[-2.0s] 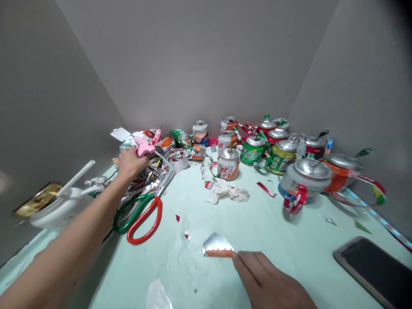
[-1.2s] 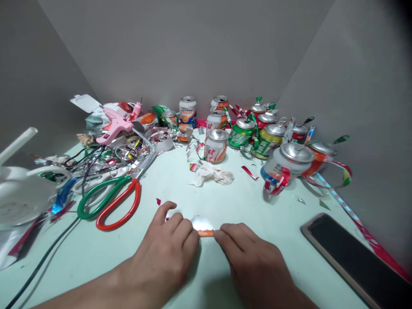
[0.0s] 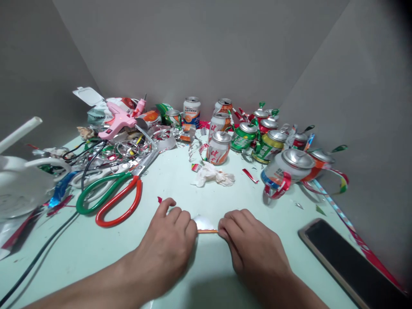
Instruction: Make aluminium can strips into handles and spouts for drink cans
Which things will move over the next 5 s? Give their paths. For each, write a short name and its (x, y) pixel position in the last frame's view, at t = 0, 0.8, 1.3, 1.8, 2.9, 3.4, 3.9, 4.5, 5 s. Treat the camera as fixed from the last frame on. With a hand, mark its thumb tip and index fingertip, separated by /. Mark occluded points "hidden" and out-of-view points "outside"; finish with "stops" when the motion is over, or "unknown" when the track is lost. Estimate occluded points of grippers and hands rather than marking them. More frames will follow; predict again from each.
left hand: (185, 232)/(190, 235) (189, 222)/(185, 234) (190, 218)/(187, 230) (187, 220)/(186, 231) (199, 280)/(206, 233) (206, 254)/(202, 244) (206, 258)/(203, 242) (206, 260)/(202, 243) (208, 263)/(202, 245)
right hand: (224, 227)/(220, 234) (224, 223)/(226, 231) (224, 222)/(227, 231) (223, 219)/(221, 228) (225, 244)/(208, 234) (223, 237)/(207, 230) (221, 234)/(207, 230) (219, 236)/(206, 230) (220, 238)/(207, 234)

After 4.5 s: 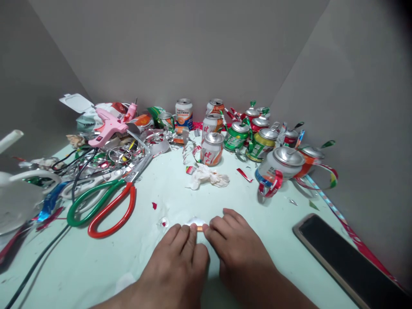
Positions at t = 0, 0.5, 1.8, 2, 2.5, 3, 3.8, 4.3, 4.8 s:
orange and silver aluminium can strip: (200, 227) (199, 228) (199, 232) (199, 231) (203, 232) (193, 233) stops
pink hot glue gun: (109, 126) (109, 126) (109, 126) (109, 126) (109, 126) (105, 124) (82, 108) (154, 216) (168, 213)
left hand: (203, 265)/(198, 247) (205, 267)/(198, 250) (183, 242)/(191, 252) (184, 245)/(191, 258) (184, 241)/(192, 248) (98, 147)/(96, 136) (86, 125)/(87, 123) (131, 228)/(128, 252) (156, 219)/(155, 236)
right hand: (215, 239)/(202, 234) (216, 241)/(203, 238) (221, 233)/(208, 237) (221, 240)/(206, 238) (204, 250)/(201, 230) (194, 254)/(199, 234) (195, 254)/(200, 231) (208, 253)/(204, 235) (215, 249)/(204, 235)

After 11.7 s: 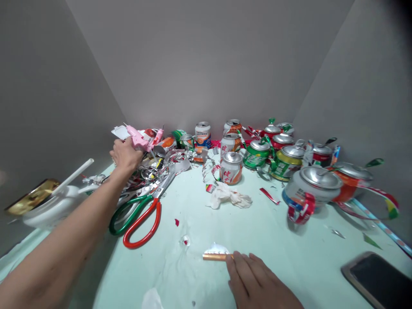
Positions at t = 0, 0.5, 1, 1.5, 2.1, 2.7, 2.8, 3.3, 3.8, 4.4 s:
orange and silver aluminium can strip: (217, 255) (217, 255) (217, 255) (215, 257) (219, 255) (221, 254) (222, 254) (220, 250) stops
left hand: (139, 150)/(134, 142) (137, 153)/(132, 148) (135, 156)/(130, 148) (189, 256)/(206, 251) (203, 257)/(212, 263) (203, 257)/(210, 263) (203, 258)/(210, 261) (203, 246)/(204, 255) (203, 239)/(203, 251) (200, 240)/(206, 244)
right hand: (242, 275)/(227, 260) (239, 277)/(226, 260) (242, 279)/(226, 260) (247, 280)/(227, 260) (254, 271)/(231, 262) (245, 253)/(234, 258) (242, 252)/(235, 258) (236, 246)/(237, 257) (238, 243)/(243, 255) (237, 243)/(236, 244)

